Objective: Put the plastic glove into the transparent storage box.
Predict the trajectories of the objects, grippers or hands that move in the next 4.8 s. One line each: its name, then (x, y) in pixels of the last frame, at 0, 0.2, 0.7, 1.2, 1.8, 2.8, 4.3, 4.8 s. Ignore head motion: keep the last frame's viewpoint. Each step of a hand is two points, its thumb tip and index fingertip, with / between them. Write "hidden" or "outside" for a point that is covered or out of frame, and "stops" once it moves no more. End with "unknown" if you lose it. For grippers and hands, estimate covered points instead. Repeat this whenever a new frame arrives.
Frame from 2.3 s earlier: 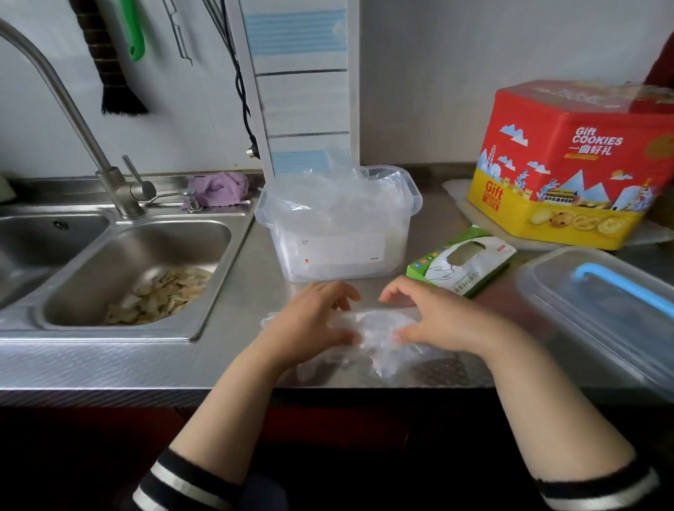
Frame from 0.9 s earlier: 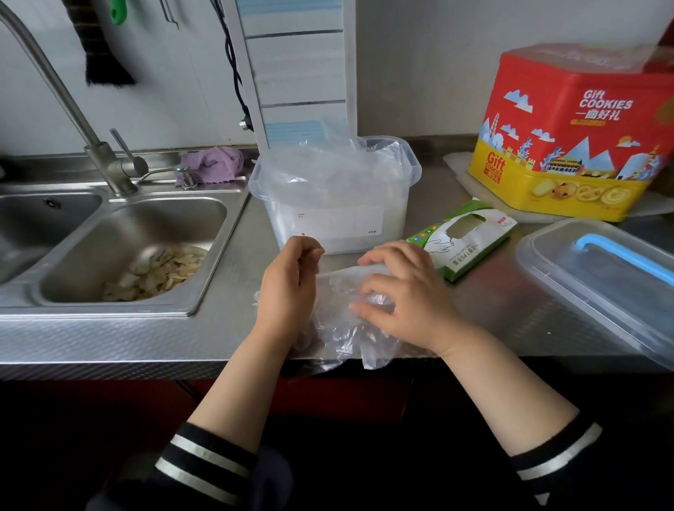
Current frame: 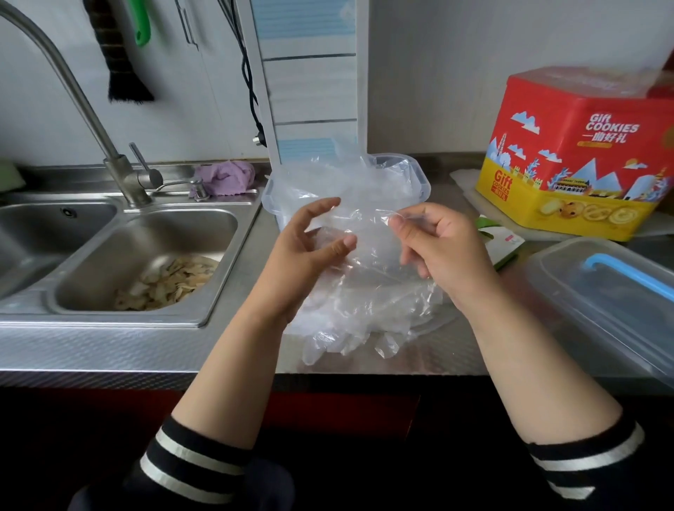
clear plastic glove: (363, 263) (361, 228) (345, 186) (346, 184) (346, 184) hidden hidden hidden
clear plastic glove: hidden hidden hidden hidden (376, 298) (356, 203) (347, 180) (347, 180)
left hand: (357, 240)/(342, 201) (332, 212)/(317, 178) (303, 169)/(319, 170) (308, 153)/(315, 167) (381, 300)/(371, 274) (321, 137)/(323, 174) (325, 164)/(329, 166) (374, 242)/(369, 233)
right hand: (391, 217)/(390, 222) (399, 185)/(397, 192) (389, 152)/(388, 130) (383, 153)/(384, 151) (378, 269)/(389, 280) (396, 155)/(388, 168) (406, 162)/(414, 136) (381, 274)/(387, 274)

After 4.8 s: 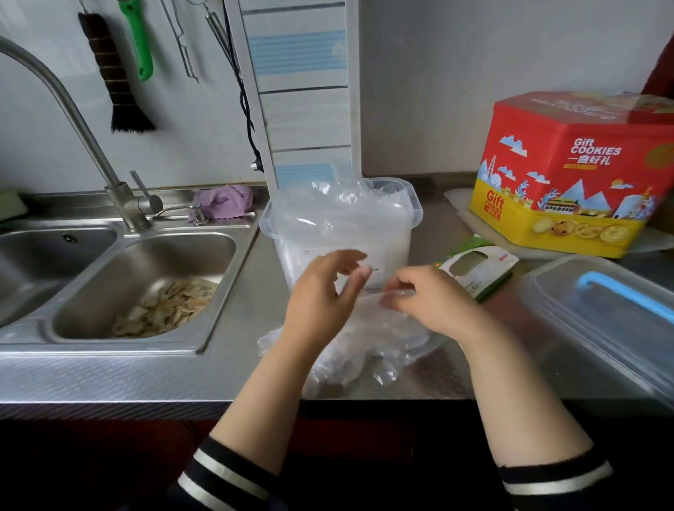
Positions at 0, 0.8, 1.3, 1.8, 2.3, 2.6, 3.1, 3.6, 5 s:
clear plastic glove: hidden (353, 321) (357, 295) (354, 237) (343, 206) (334, 200) (353, 213) (339, 205) hidden
left hand: (369, 267)/(364, 258) (331, 280)/(334, 299) (330, 240)/(340, 267) (313, 175)/(327, 206) (305, 136)/(314, 165) (274, 149)/(286, 141) (328, 202)/(334, 212) (356, 254)/(360, 249) (341, 195)/(336, 207)
right hand: (377, 298)/(384, 297) (371, 320)/(371, 280) (374, 287)/(381, 285) (376, 233)/(378, 206) (374, 165)/(380, 175) (387, 182)/(385, 190) (403, 190)/(400, 181) (363, 304)/(363, 277) (395, 213)/(391, 212)

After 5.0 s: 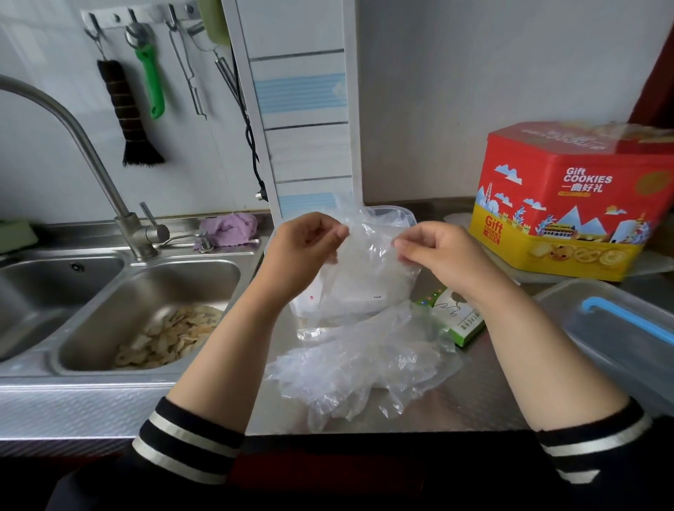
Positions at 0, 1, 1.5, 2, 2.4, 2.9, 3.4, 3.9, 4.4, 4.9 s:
clear plastic glove: (363, 269) (345, 235) (345, 235) (345, 235) (345, 235) (345, 235) (345, 235) hidden hidden hidden
clear plastic glove: hidden (359, 328) (359, 328) (364, 334) (367, 318) (360, 318) (367, 311) (372, 295) (366, 265) (343, 237)
left hand: (344, 227)/(340, 239) (317, 202)/(319, 193) (343, 245)/(345, 244) (352, 325)/(347, 317) (340, 298)/(338, 301) (327, 300)/(331, 275) (332, 296)/(328, 271) (375, 287)/(373, 265) (331, 246)/(328, 229) (295, 209)/(310, 219)
right hand: (396, 243)/(392, 241) (391, 221)/(404, 203) (404, 233)/(409, 226) (381, 323)/(384, 318) (401, 290)/(395, 293) (386, 294)/(394, 309) (406, 283)/(400, 288) (388, 258)/(389, 254) (414, 220)/(413, 219) (378, 212)/(372, 220)

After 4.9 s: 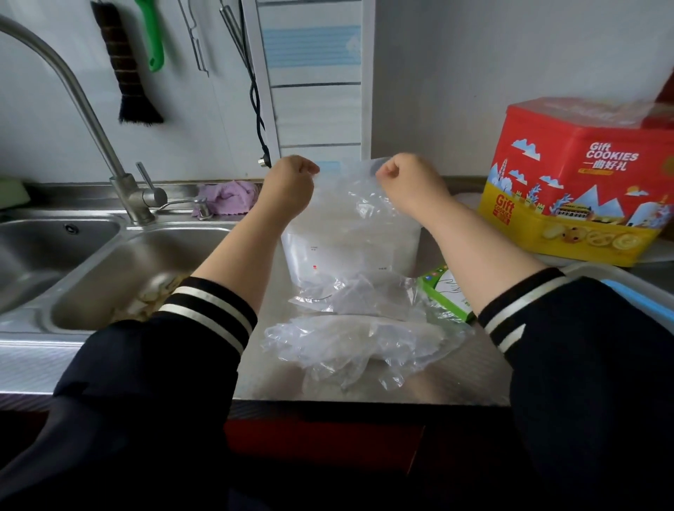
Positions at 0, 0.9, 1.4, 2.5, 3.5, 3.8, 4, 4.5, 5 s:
clear plastic glove: (353, 293) (353, 293) (361, 303) (365, 281) (371, 292) (365, 246) (356, 199) (354, 201) (362, 212)
left hand: (301, 171)/(316, 184) (315, 178)/(322, 172) (370, 283)/(357, 269) (331, 269)/(348, 254) (388, 281)/(369, 234) (353, 235)/(349, 212) (319, 184)/(314, 160) (358, 224)/(347, 220) (360, 230)/(343, 215)
right hand: (388, 179)/(381, 189) (389, 176)/(398, 193) (370, 287)/(374, 291) (367, 276)/(371, 278) (392, 258)/(376, 251) (396, 208)/(398, 222) (403, 156)/(404, 172) (404, 180)/(405, 173) (410, 234)/(408, 228)

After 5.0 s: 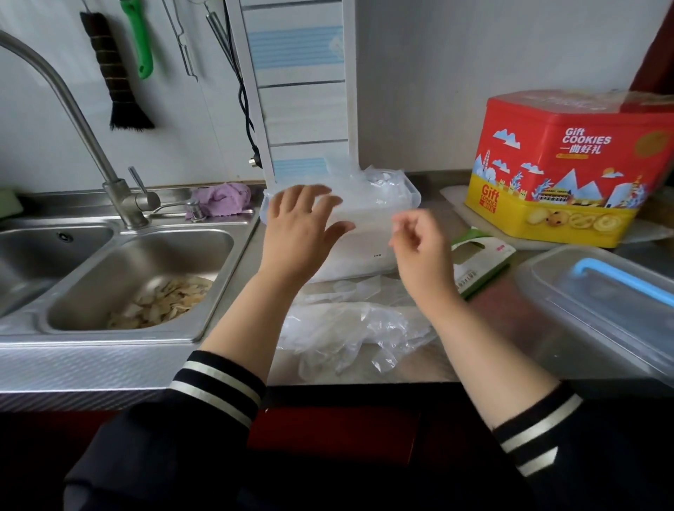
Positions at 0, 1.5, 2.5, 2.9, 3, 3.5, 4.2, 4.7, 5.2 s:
clear plastic glove: (348, 291) (358, 275) (336, 189) (336, 196) (336, 196) (336, 196) (336, 196) (336, 196) hidden
clear plastic glove: hidden hidden (388, 296) (388, 296) (388, 296) (380, 294) (367, 290) (379, 269) (354, 195)
left hand: (349, 218)/(332, 207) (344, 255)/(349, 257) (285, 162)/(292, 157) (270, 184)/(281, 156) (264, 186)/(274, 153) (333, 257)/(350, 243) (369, 278)/(353, 263) (382, 275)/(377, 267) (321, 195)/(320, 193)
right hand: (397, 221)/(395, 215) (393, 244)/(387, 231) (384, 144)/(378, 143) (372, 173)/(375, 155) (372, 173)/(378, 149) (362, 255)/(364, 260) (384, 269)/(384, 271) (395, 222)/(395, 225) (397, 140)/(393, 143)

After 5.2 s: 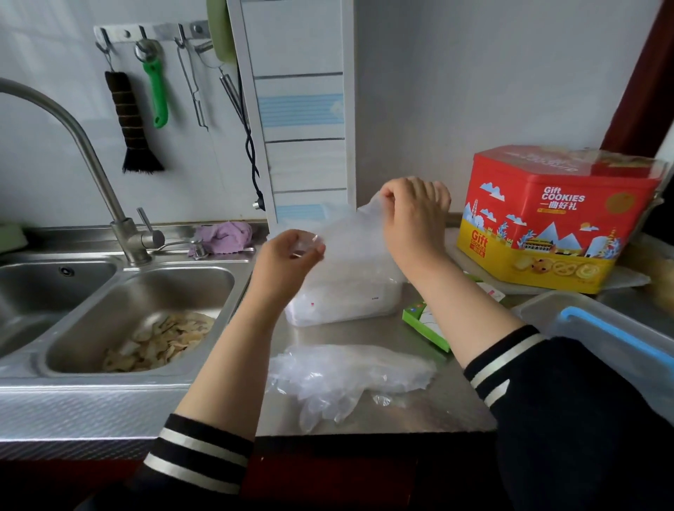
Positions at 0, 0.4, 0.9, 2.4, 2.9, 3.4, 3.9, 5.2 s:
clear plastic glove: (353, 248) (330, 239) (335, 243) (335, 243) (335, 243) (335, 243) hidden hidden
clear plastic glove: hidden hidden hidden (365, 342) (367, 344) (379, 322) (348, 248) (342, 246)
left hand: (322, 248)/(321, 246) (295, 219)/(299, 216) (306, 241)/(299, 215) (346, 327)/(343, 323) (364, 323)/(360, 324) (375, 299)/(379, 306) (369, 201)/(363, 205) (373, 321)/(371, 310)
right hand: (392, 199)/(388, 201) (363, 192)/(360, 193) (367, 197)/(367, 188) (380, 320)/(382, 318) (380, 313)/(384, 326) (382, 309)/(391, 306) (388, 312)/(390, 310) (372, 324)/(374, 330)

